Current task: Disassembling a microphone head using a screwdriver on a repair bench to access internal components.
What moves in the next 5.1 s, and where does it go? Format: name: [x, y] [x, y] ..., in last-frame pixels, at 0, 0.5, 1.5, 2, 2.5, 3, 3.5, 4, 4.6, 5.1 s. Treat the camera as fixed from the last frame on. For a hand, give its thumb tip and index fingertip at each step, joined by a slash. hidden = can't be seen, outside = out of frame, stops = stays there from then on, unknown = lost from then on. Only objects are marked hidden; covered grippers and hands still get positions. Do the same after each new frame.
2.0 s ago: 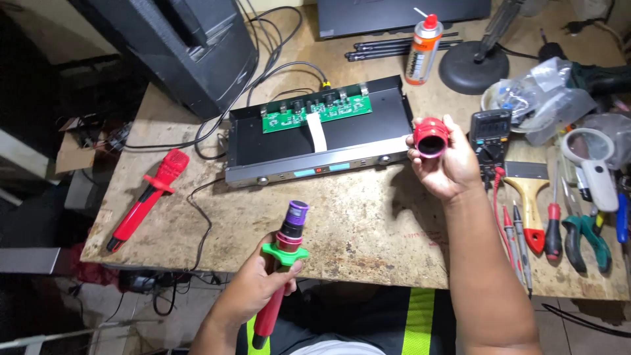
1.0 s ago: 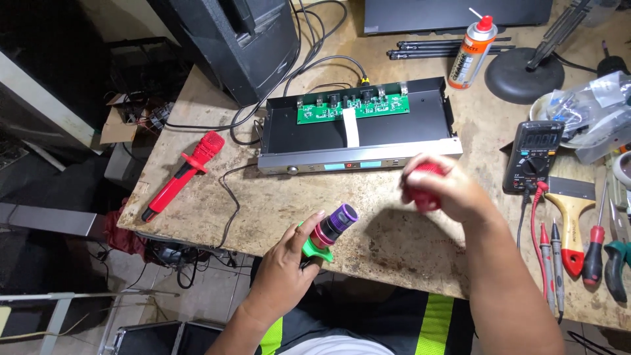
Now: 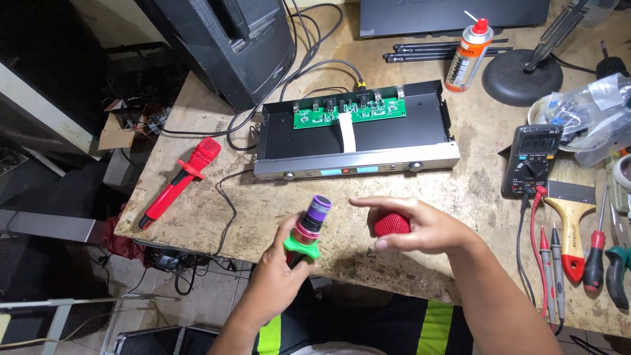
red microphone with green ring and purple capsule: [300, 252] [194, 258] [149, 279] [146, 276] [157, 269] [192, 251] [211, 255] [215, 249] [208, 231] [222, 206]
red mesh microphone grille: [390, 226] [303, 205] [221, 142] [224, 150] [224, 151] [225, 214] [220, 230] [362, 51] [411, 63] [413, 66]
red tubular battery cover: hidden [211, 300] [163, 316] [160, 313] [173, 301] [214, 277] [236, 286] [231, 269] [224, 250] [241, 245]
left hand: [312, 264]/[302, 215] [206, 246]/[189, 226] [152, 269]/[145, 252] [150, 264]/[145, 246] [166, 261]/[157, 247] [215, 242]/[189, 231] [234, 250]/[207, 227] [240, 244]/[219, 226] [221, 229]/[212, 209] [221, 199]/[224, 188]
right hand: [378, 247]/[352, 203] [296, 209]/[288, 185] [214, 143]/[224, 123] [222, 160]/[217, 140] [212, 143]/[222, 134] [216, 193]/[220, 199] [204, 249]/[214, 208] [344, 69]/[364, 39] [408, 73]/[422, 51] [368, 98]/[383, 87]

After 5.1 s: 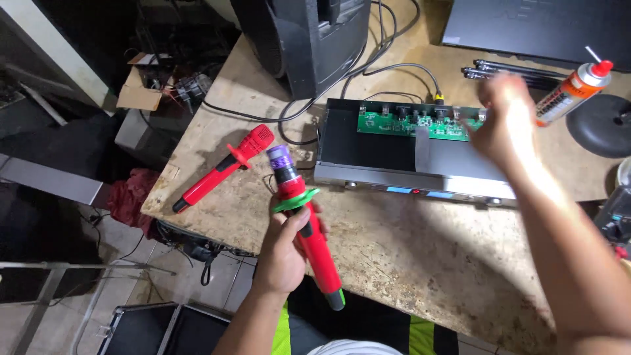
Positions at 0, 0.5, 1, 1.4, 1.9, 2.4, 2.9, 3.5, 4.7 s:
red microphone with green ring and purple capsule: [304, 217] [383, 225] [470, 138] [476, 195] [479, 219] [484, 226] [512, 244] [505, 239] [481, 230]
red tubular battery cover: [323, 266] [395, 276] [469, 188] [454, 244] [461, 260] [462, 268] [464, 287] [484, 284] [473, 277]
left hand: [307, 210]/[304, 195] [382, 225]/[384, 192] [480, 149]/[479, 136] [501, 206]/[498, 203] [509, 230]/[501, 227] [512, 236]/[504, 225] [514, 269]/[516, 266] [491, 249]/[511, 263] [477, 228]/[525, 253]
right hand: [459, 116]/[485, 109] [372, 291]/[369, 258] [439, 203]/[446, 198] [520, 193]/[489, 209] [511, 192]/[505, 183] [512, 194]/[506, 189] [574, 218]/[524, 209] [535, 183]/[510, 179] [508, 197]/[488, 198]

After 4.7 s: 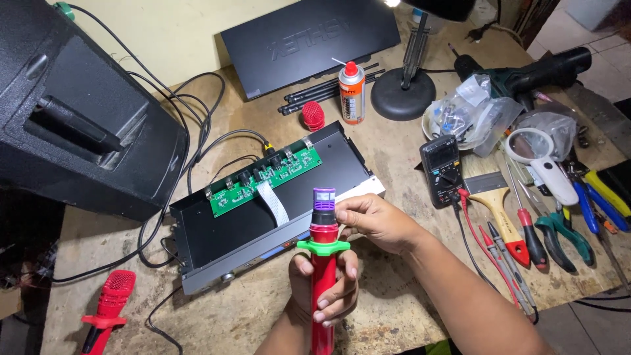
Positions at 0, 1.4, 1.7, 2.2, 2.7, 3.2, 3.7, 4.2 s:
red microphone with green ring and purple capsule: [323, 266] [259, 237] [255, 241] [299, 244] [299, 243] [293, 242] [287, 236] [276, 237]
red tubular battery cover: [322, 330] [302, 252] [299, 254] [324, 269] [326, 265] [327, 254] [323, 250] [316, 251]
left hand: [312, 272]/[351, 276] [255, 217]/[264, 226] [252, 222]/[262, 225] [314, 235]/[314, 247] [309, 232]/[315, 252] [297, 229]/[305, 250] [296, 223]/[295, 228] [287, 220]/[289, 221]
right hand: [336, 217]/[326, 224] [305, 242]/[292, 243] [304, 271]/[292, 227] [316, 296]/[315, 280] [312, 295]/[313, 279] [317, 295]/[335, 271] [315, 282]/[314, 236] [311, 280]/[307, 237]

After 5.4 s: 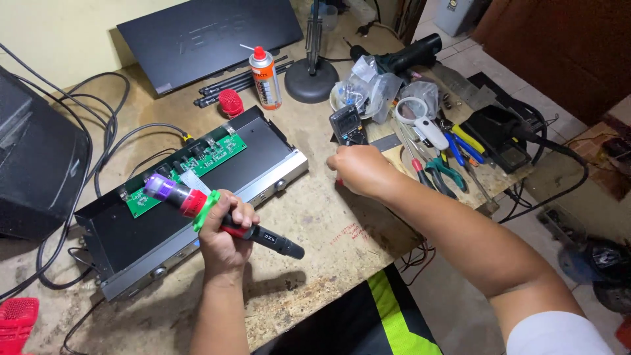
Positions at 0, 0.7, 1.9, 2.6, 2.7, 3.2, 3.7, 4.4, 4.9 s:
red microphone with green ring and purple capsule: [225, 219] [245, 207] [243, 206] [245, 204] [246, 204] [245, 204] [247, 204] [261, 206] [259, 209]
left hand: [224, 197]/[231, 204] [246, 191]/[253, 182] [258, 186]/[255, 201] [260, 186]/[257, 198] [258, 186]/[259, 199] [251, 184]/[255, 194] [253, 185]/[256, 194] [272, 192]/[272, 204] [268, 190]/[272, 201]
right hand: [343, 178]/[339, 172] [295, 262]/[295, 230] [273, 243]/[273, 221] [277, 253]/[268, 229] [277, 251]/[266, 225] [288, 256]/[278, 226] [289, 237]/[297, 231] [290, 249]/[288, 231] [328, 223]/[330, 213]

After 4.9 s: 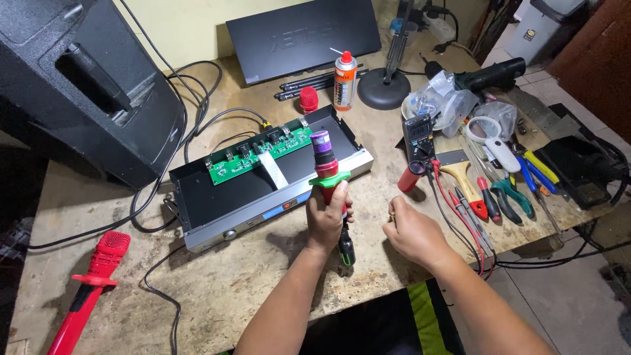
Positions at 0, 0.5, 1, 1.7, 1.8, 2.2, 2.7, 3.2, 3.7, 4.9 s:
red microphone with green ring and purple capsule: [332, 197] [342, 204] [356, 224] [325, 326] [322, 334] outside outside [325, 345] [327, 302] [290, 300]
screwdriver with red and black handle: [482, 183] [482, 183] [482, 183] [482, 183] [482, 183] [482, 183] [482, 183] [482, 183] [485, 187] [513, 233]
left hand: [345, 180]/[344, 192] [353, 188]/[358, 197] [374, 214]/[378, 219] [348, 318]/[336, 340] [345, 325]/[334, 336] [337, 349]/[340, 350] [332, 354]/[349, 353] [347, 341]/[331, 314] [343, 282]/[339, 272] [318, 276]/[302, 262]
right hand: [388, 225]/[392, 216] [410, 219]/[420, 204] [412, 201]/[401, 186] [342, 268]/[325, 264] [340, 283]/[325, 277] [339, 319]/[320, 312] [339, 318]/[318, 303] [352, 315]/[339, 304] [484, 198]/[484, 196] [502, 250]/[498, 235]

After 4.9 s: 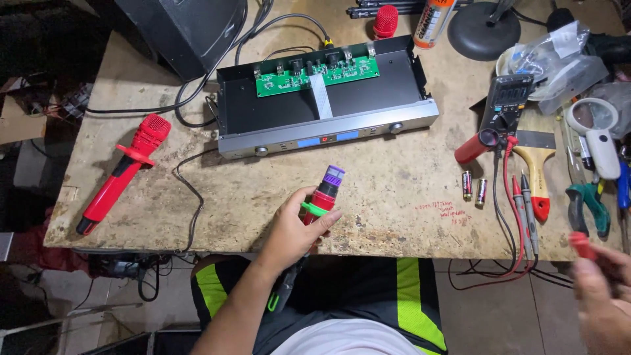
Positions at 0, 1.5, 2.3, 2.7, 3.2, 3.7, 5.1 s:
red microphone with green ring and purple capsule: [305, 229] [327, 183] [323, 185] [323, 185] [323, 185] [323, 185] [318, 189]
screwdriver with red and black handle: [580, 244] [446, 235] [449, 231] [445, 229] [448, 229] [454, 229] [402, 151]
left hand: [339, 215]/[327, 197] [339, 168]/[338, 154] [232, 158]/[225, 144] [232, 157]/[225, 144] [232, 157]/[225, 144] [232, 158]/[225, 143] [365, 171]/[369, 160]
right hand: [555, 258]/[557, 240] [451, 250]/[451, 235] [452, 244]/[453, 230] [449, 242]/[450, 227] [452, 244]/[454, 229] [464, 248]/[471, 233] [406, 154]/[397, 129]

